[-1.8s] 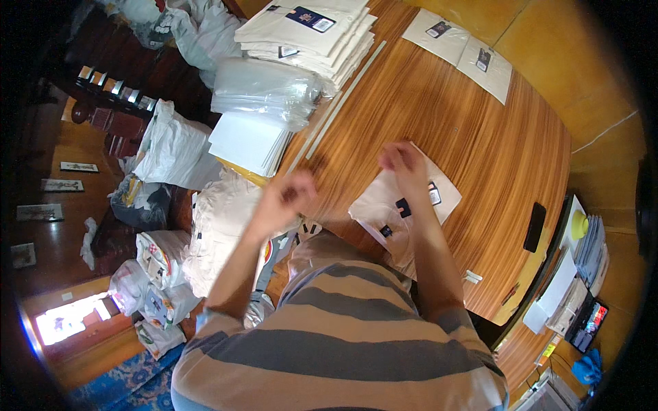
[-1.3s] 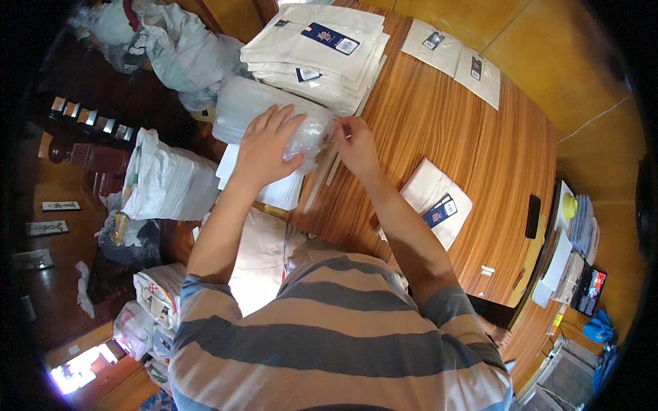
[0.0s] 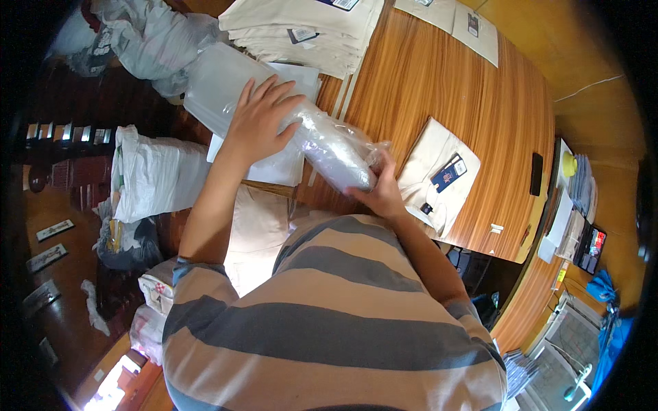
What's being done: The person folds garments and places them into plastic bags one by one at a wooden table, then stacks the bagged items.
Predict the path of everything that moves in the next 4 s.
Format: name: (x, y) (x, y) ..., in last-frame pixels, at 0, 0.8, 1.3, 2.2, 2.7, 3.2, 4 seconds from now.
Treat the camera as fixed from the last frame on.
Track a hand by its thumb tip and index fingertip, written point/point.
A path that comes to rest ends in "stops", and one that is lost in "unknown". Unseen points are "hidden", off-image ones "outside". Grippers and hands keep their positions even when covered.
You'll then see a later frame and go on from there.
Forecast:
clear plastic bag: (327, 146) (284, 117) (276, 116) (304, 133) (489, 178) (491, 180) (487, 134)
left hand: (288, 122)/(301, 97) (283, 117)/(294, 92) (320, 142)/(320, 92) (292, 132)/(276, 93) (284, 116)/(284, 92) (401, 133)/(427, 151) (460, 108)/(466, 112)
right hand: (352, 181)/(370, 154) (293, 126)/(302, 104) (338, 132)/(349, 111) (366, 154)/(366, 150) (576, 236)/(580, 228) (461, 230)/(462, 217) (495, 159)/(486, 143)

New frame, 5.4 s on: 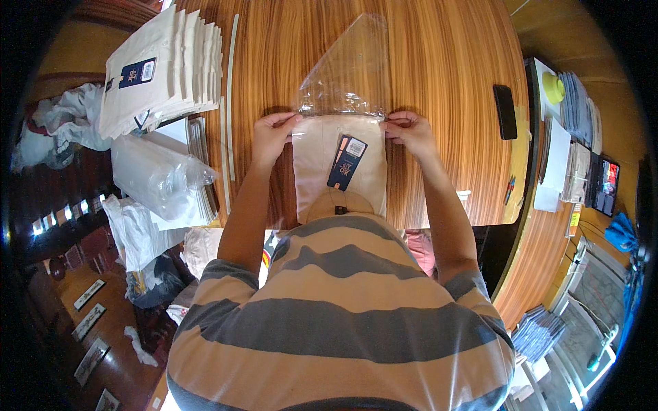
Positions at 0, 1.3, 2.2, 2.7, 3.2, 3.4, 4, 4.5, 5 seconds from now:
folded cream garment with navy tag: (340, 167) (340, 167) (324, 132) (331, 144) (401, 201) (375, 193) (334, 147) (344, 123) (348, 123)
clear plastic bag: (347, 77) (342, 121) (325, 132) (335, 149) (391, 199) (366, 163) (343, 144) (343, 128) (348, 129)
left hand: (299, 117)/(296, 117) (297, 178)/(298, 172) (381, 192)/(390, 179) (335, 213)/(350, 184) (348, 189)/(353, 171) (303, 103)/(294, 73) (375, 157)/(374, 131) (392, 162)/(405, 143) (397, 170)/(413, 156)
right hand: (383, 124)/(389, 118) (385, 175)/(385, 167) (355, 153)/(352, 152) (364, 165)/(363, 182) (408, 204)/(432, 167) (408, 140)/(413, 127) (418, 182)/(424, 171) (413, 167)/(415, 160) (427, 194)/(425, 187)

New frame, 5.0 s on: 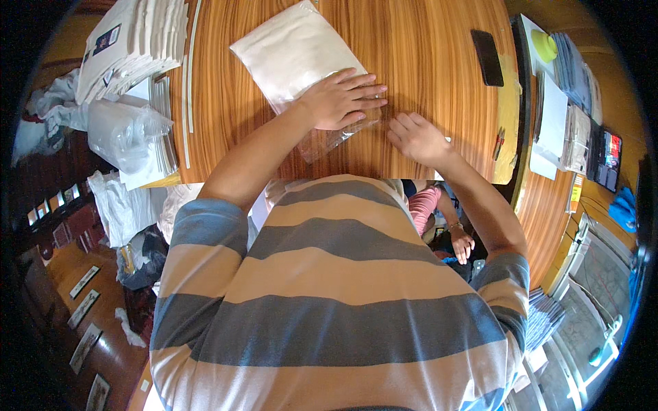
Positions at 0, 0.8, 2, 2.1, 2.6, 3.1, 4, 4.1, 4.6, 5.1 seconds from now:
folded cream garment with navy tag: (298, 60) (299, 60) (301, 66) (303, 66) (301, 63) (305, 65) (305, 70) (306, 68) (303, 73) (300, 68)
left hand: (364, 115)/(383, 100) (362, 114)/(371, 102) (361, 114)/(385, 101) (359, 116)/(385, 101) (359, 119)/(387, 102) (366, 114)/(386, 101) (366, 117)/(384, 101) (362, 121)/(377, 100) (320, 177)/(322, 154) (264, 93)/(272, 94)
right hand: (398, 140)/(396, 132) (375, 123)/(374, 109) (359, 145)/(361, 136) (354, 142)/(356, 134) (357, 155)/(351, 142) (344, 166)/(339, 155) (347, 184)/(336, 173) (367, 171)/(355, 156) (379, 126)/(375, 108) (351, 63)/(350, 60)

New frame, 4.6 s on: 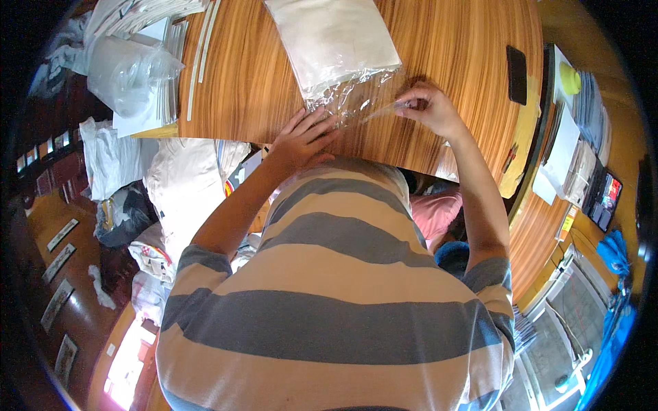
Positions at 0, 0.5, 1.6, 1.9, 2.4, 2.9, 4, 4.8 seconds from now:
folded cream garment with navy tag: (333, 43) (331, 37) (328, 37) (330, 33) (328, 34) (335, 65) (344, 62) (347, 76)
clear plastic bag: (337, 58) (333, 39) (328, 36) (331, 32) (329, 32) (335, 63) (345, 58) (345, 75)
left hand: (329, 153)/(336, 129) (290, 53)/(297, 57) (288, 46)/(283, 51) (320, 49)/(313, 32) (338, 58)/(322, 26) (321, 60)/(340, 28) (342, 59)/(342, 23) (298, 75)/(291, 57)
right hand: (401, 113)/(400, 95) (386, 44)/(386, 41) (384, 31)/(387, 41) (382, 30)/(386, 42) (332, 51)/(342, 20) (358, 59)/(363, 29) (338, 55)/(357, 28) (379, 102)/(397, 101)

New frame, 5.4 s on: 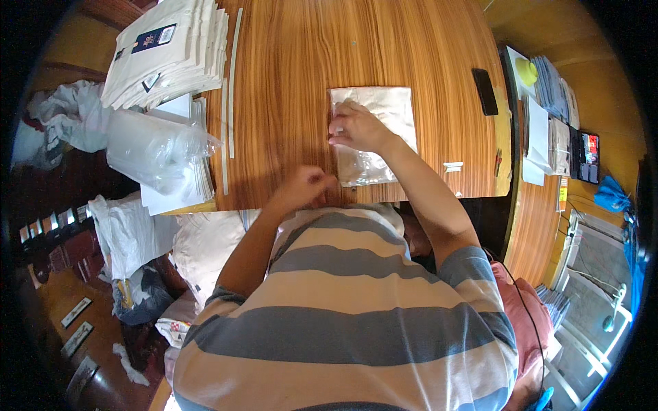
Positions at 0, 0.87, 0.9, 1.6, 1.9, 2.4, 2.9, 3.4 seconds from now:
folded cream garment with navy tag: (374, 136) (364, 133) (362, 118) (365, 60) stops
clear plastic bag: (372, 136) (366, 135) (365, 120) (367, 76) stops
left hand: (330, 180)/(326, 182) (335, 139)/(330, 139) (334, 128)/(329, 126) (333, 133)/(331, 129) (330, 125)/(326, 126) (355, 150)/(344, 124) (345, 149)/(344, 137) (341, 133)/(331, 128)
right hand: (333, 142)/(334, 127) (406, 132)/(406, 133) (406, 123)/(406, 125) (410, 126)/(411, 120) (407, 118)/(408, 120) (404, 126)/(407, 120) (410, 133)/(413, 128) (406, 121)/(414, 124)

